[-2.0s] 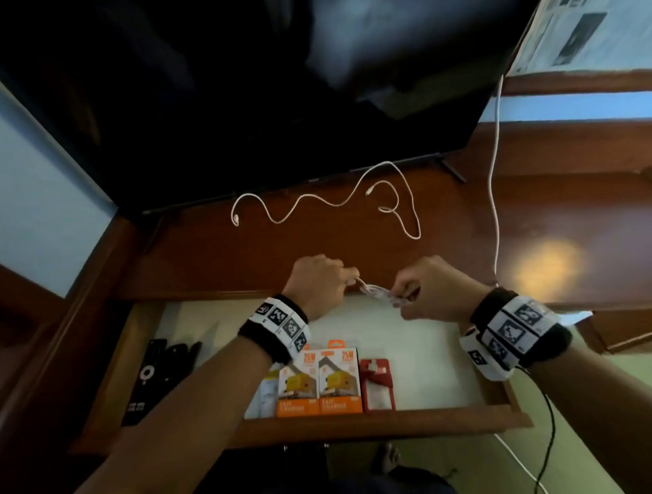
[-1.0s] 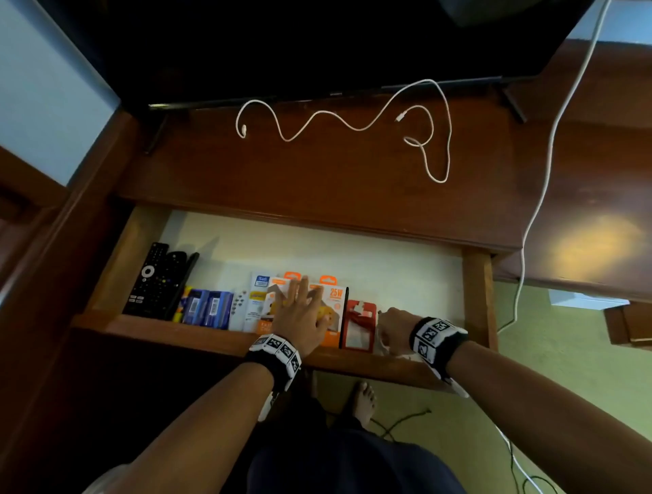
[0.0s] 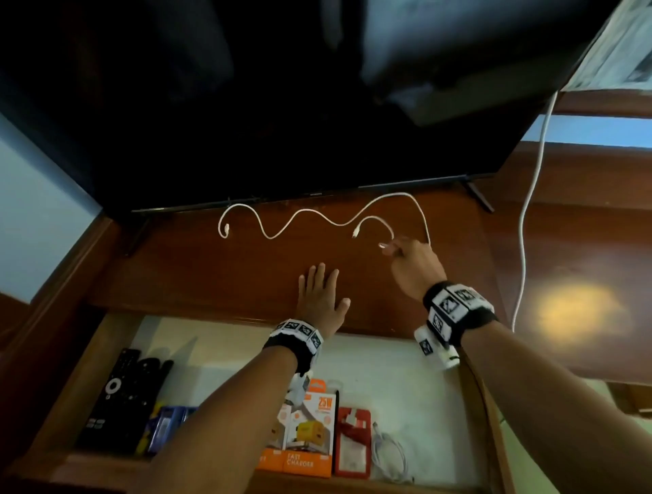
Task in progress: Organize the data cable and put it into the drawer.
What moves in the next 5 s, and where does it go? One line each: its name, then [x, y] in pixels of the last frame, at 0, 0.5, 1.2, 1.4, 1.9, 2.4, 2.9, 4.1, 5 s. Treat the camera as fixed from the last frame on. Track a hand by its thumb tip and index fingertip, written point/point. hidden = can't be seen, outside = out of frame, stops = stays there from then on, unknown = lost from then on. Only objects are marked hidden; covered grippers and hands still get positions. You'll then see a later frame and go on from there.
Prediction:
white USB data cable: [346, 221] [388, 235] [379, 278] [340, 259] [354, 255] [345, 214] [338, 233] [361, 215] [361, 213]
left hand: [348, 296]/[335, 266] [381, 280]/[381, 300] [393, 214]/[428, 253] [363, 191]/[398, 196] [372, 212]/[381, 283] [353, 154]/[391, 190] [353, 181]/[379, 246] [363, 190]/[345, 250] [354, 175]/[367, 226]
right hand: [398, 254]/[382, 255] [460, 217]/[459, 245] [365, 236]/[363, 193] [342, 264]/[332, 280] [361, 256]/[374, 258] [346, 257]/[333, 294] [381, 190]/[362, 198] [361, 218]/[375, 239] [384, 229]/[360, 224]

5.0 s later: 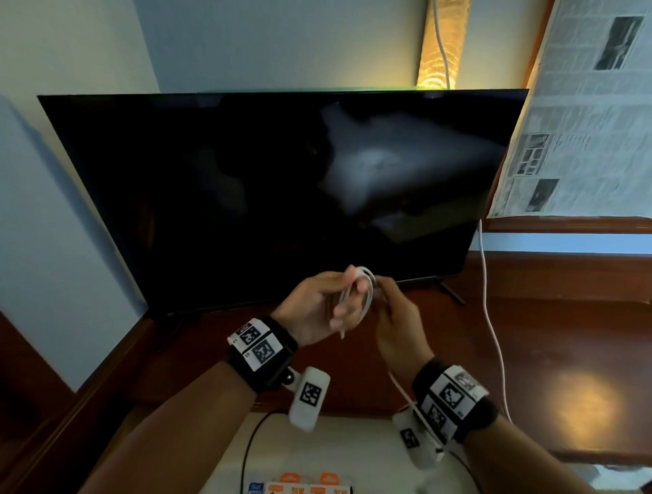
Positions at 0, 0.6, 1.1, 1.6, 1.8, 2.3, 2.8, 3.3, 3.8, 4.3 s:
white USB data cable: [361, 293] [348, 322] [361, 305] [359, 278] [370, 280] [367, 314] [362, 307] [365, 310] [375, 308] [365, 295]
left hand: [356, 266]/[365, 291] [370, 305]/[350, 343] [355, 275]/[348, 305] [374, 254]/[379, 278] [388, 269]/[378, 307] [366, 249]/[364, 302] [358, 248]/[372, 312] [379, 271]/[382, 301] [372, 290]/[378, 295] [357, 276]/[360, 263]
right hand: [376, 301]/[361, 297] [361, 315]/[369, 321] [379, 288]/[391, 281] [365, 337]/[352, 326] [362, 309]/[361, 316] [366, 304]/[369, 289] [395, 269]/[401, 272] [360, 312]/[363, 263] [379, 297]/[363, 276] [384, 277]/[375, 288]

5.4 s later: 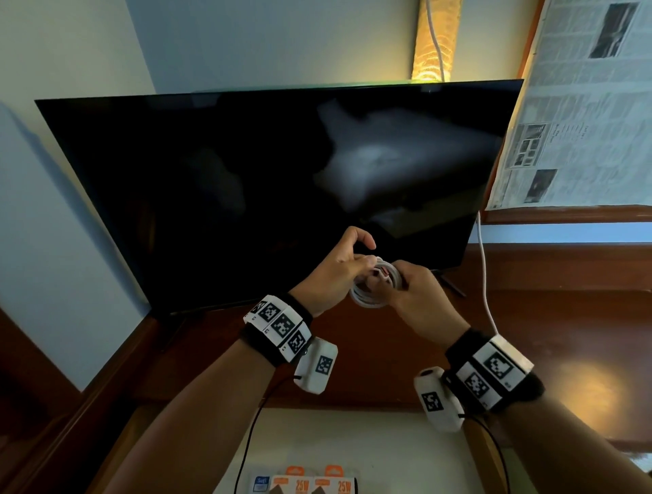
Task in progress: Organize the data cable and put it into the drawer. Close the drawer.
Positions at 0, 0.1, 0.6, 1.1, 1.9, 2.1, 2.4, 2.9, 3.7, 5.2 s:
white USB data cable: [375, 283] [376, 283] [384, 288] [377, 288] [371, 292] [373, 281] [376, 284] [362, 287] [358, 339] outside
left hand: [373, 258]/[373, 248] [375, 258]/[375, 249] [364, 282]/[370, 289] [374, 282]/[371, 286] [374, 288]/[365, 294] [374, 283]/[374, 290] [365, 277]/[381, 284] [354, 304]/[356, 316] [322, 336]/[343, 340] outside
right hand: [367, 281]/[372, 285] [377, 269]/[376, 274] [394, 271]/[390, 282] [381, 272]/[378, 287] [381, 272]/[386, 301] [384, 261]/[369, 268] [386, 257]/[371, 276] [367, 258]/[354, 275] [369, 318]/[360, 325] outside

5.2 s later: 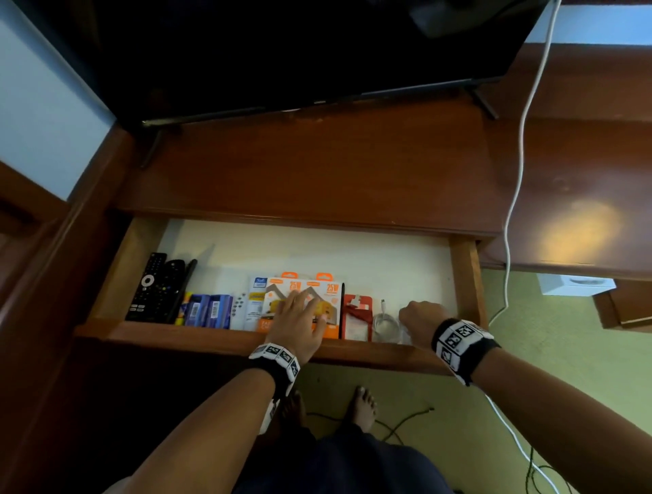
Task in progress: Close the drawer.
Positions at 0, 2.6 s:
wooden drawer: [290, 295] [297, 240]
left hand: [324, 316]/[319, 301] [275, 236]/[257, 245]
right hand: [414, 327]/[410, 325] [361, 240]/[349, 239]

